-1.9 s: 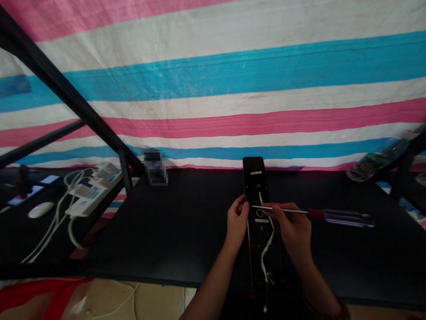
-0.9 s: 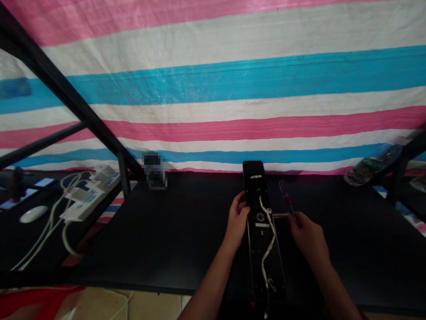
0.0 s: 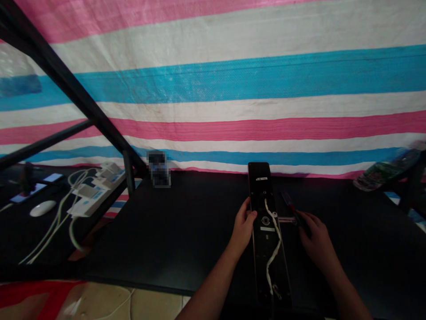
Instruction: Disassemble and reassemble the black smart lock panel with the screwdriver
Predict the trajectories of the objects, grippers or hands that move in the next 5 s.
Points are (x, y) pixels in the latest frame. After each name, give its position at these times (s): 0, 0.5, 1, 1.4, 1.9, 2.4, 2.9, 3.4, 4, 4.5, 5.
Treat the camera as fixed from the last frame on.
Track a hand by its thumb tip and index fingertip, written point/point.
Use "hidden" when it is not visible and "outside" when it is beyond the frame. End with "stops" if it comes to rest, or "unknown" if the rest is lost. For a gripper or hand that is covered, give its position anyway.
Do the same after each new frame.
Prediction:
right hand: (300, 226)/(295, 212) (295, 219)/(290, 213) (274, 200)/(270, 194) (266, 191)/(264, 196) (266, 191)/(263, 196) (269, 190)/(264, 195) (270, 193)/(265, 194) (269, 194)/(265, 194) (269, 195)/(264, 193) stops

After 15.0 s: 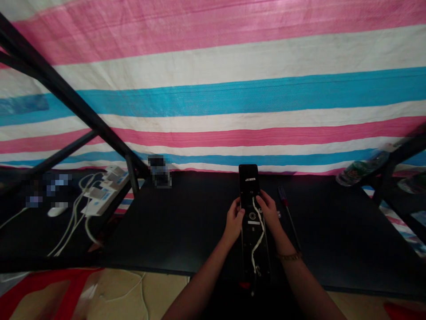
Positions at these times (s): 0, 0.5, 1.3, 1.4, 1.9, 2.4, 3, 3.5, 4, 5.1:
screwdriver with purple and red handle: (288, 212) (288, 212) (289, 213) (289, 213) (303, 194) (281, 216) (281, 217) (262, 206) (248, 203) (250, 203)
left hand: (245, 208)/(244, 199) (244, 207)/(244, 199) (245, 206)/(244, 200) (245, 206)/(244, 200) (245, 206)/(244, 200) (244, 206)/(244, 199) (242, 208)/(243, 199) (242, 207)/(243, 199) (241, 207)/(237, 194) (241, 207)/(239, 196)
right hand: (256, 196)/(254, 190) (256, 196)/(254, 190) (284, 203)/(289, 205) (284, 211)/(291, 216) (293, 200)/(291, 207) (263, 211)/(260, 211) (264, 213)/(260, 214) (253, 206)/(248, 208) (246, 208)/(240, 208) (247, 208)/(240, 205)

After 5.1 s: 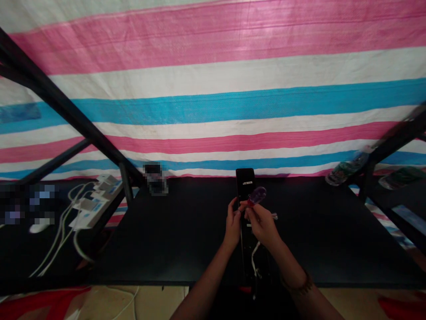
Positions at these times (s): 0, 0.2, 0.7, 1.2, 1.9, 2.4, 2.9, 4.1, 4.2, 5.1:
screwdriver with purple and red handle: (249, 204) (248, 208) (251, 210) (252, 208) (252, 209) (254, 206) (272, 202) (306, 188) (301, 179) (269, 156)
left hand: (239, 210)/(237, 199) (240, 210)/(237, 199) (240, 210)/(237, 199) (240, 209)/(237, 200) (240, 210)/(237, 199) (240, 210)/(234, 197) (241, 212)/(243, 210) (232, 218)/(229, 206) (245, 223)/(238, 208) (247, 223)/(239, 209)
right hand: (246, 210)/(238, 208) (243, 210)/(240, 211) (245, 212)/(241, 211) (244, 210)/(242, 210) (245, 211)/(240, 211) (249, 210)/(241, 209) (260, 205)/(252, 207) (288, 190)/(284, 191) (282, 182)/(276, 184) (261, 157)/(258, 163)

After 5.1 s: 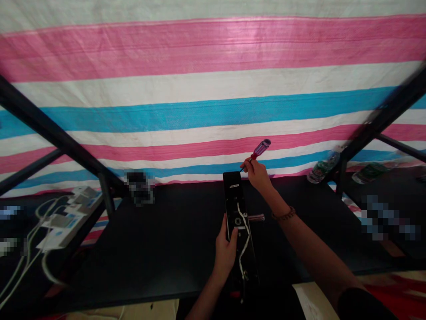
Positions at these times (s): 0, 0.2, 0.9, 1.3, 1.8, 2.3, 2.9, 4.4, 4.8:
screwdriver with purple and red handle: (252, 160) (247, 160) (243, 160) (241, 160) (243, 160) (244, 158) (244, 156) (240, 157) (239, 158)
right hand: (244, 161)/(242, 167) (241, 163)/(240, 168) (239, 164)/(240, 166) (238, 163)/(239, 165) (237, 163)/(242, 164) stops

